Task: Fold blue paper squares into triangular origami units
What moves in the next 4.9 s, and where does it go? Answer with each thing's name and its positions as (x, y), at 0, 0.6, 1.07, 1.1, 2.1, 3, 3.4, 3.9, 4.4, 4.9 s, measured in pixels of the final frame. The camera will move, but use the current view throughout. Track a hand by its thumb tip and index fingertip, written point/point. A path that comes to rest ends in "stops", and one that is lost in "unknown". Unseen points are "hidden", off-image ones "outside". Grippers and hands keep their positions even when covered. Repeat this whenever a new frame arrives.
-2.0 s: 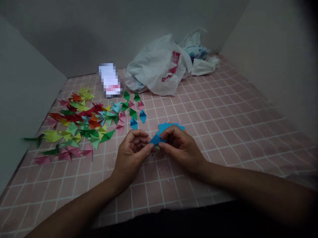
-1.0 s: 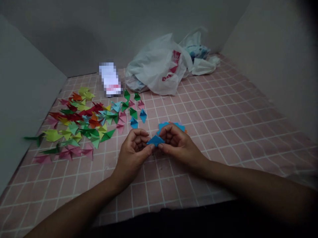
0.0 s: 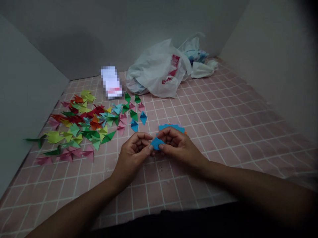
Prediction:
small folded blue origami paper: (157, 143) (157, 148) (155, 148) (155, 148) (158, 149) (158, 149) (158, 149) (158, 148) (155, 147) (157, 150)
left hand: (156, 146)/(151, 140) (156, 147)/(153, 146) (156, 149)/(152, 143) (156, 149)/(152, 144) (157, 146)/(153, 146) (155, 147)/(154, 145) (155, 147)/(154, 146) (153, 148)/(153, 142) (152, 148)/(150, 141) (153, 143)/(150, 139)
right hand: (155, 147)/(159, 139) (158, 148)/(160, 146) (157, 149)/(160, 147) (157, 148)/(160, 147) (159, 147)/(160, 148) (156, 145)/(158, 146) (157, 145)/(158, 147) (159, 142)/(159, 145) (157, 147)/(159, 152) (159, 146)/(164, 153)

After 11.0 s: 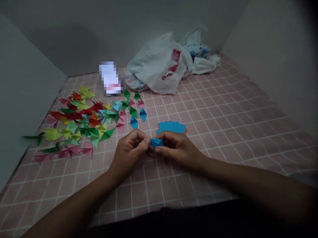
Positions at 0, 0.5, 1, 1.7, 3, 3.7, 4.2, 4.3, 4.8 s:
small folded blue origami paper: (156, 143) (157, 141) (156, 138) (157, 138) (159, 141) (156, 143) (159, 149) (158, 150) (158, 147)
left hand: (152, 139)/(149, 145) (155, 140)/(152, 145) (153, 138)/(149, 146) (157, 140)/(152, 150) (155, 146)/(151, 152) (157, 143)/(153, 146) (160, 148)/(154, 150) stops
right hand: (153, 148)/(156, 148) (157, 145)/(161, 149) (152, 146)/(157, 148) (154, 143)/(158, 148) (155, 146)/(157, 141) (155, 145)/(162, 151) (155, 141)/(161, 146) (154, 141)/(161, 147) (159, 132)/(161, 143)

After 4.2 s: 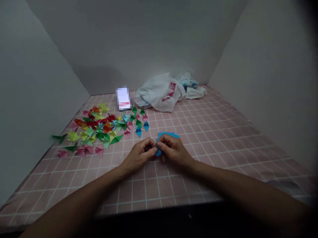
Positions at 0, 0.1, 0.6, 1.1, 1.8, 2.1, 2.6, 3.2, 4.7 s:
left hand: (158, 149)/(154, 151) (158, 150)/(155, 152) (159, 147)/(154, 150) (157, 145)/(153, 149) (157, 146)/(151, 151) (158, 148)/(153, 152) (157, 149)/(153, 152) (160, 152)/(153, 155) (151, 146)/(155, 148)
right hand: (155, 143)/(160, 148) (155, 143)/(160, 149) (159, 135)/(160, 145) (156, 144)/(159, 144) (155, 144)/(159, 148) (157, 144)/(159, 148) (157, 143)/(159, 149) (155, 146)/(159, 152) (157, 145)/(158, 141)

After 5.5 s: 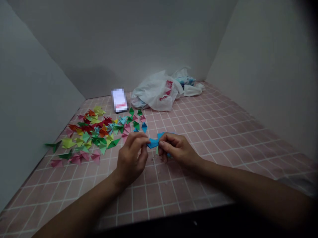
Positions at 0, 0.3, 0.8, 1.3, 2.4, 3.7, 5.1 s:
left hand: (144, 145)/(150, 144) (152, 143)/(151, 149) (156, 146)/(152, 151) (154, 144)/(150, 145) (151, 148)/(150, 147) (153, 148)/(153, 150) (152, 150)/(153, 151)

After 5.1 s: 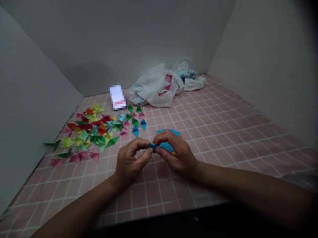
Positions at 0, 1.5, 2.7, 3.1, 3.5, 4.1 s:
small folded blue origami paper: (153, 145) (156, 151) (151, 144) stops
left hand: (150, 148)/(151, 149) (159, 151)/(156, 154) (154, 143)/(149, 149) (153, 141)/(150, 144) (154, 145)/(152, 141) (153, 144)/(149, 145)
right hand: (156, 147)/(157, 149) (155, 142)/(161, 150) stops

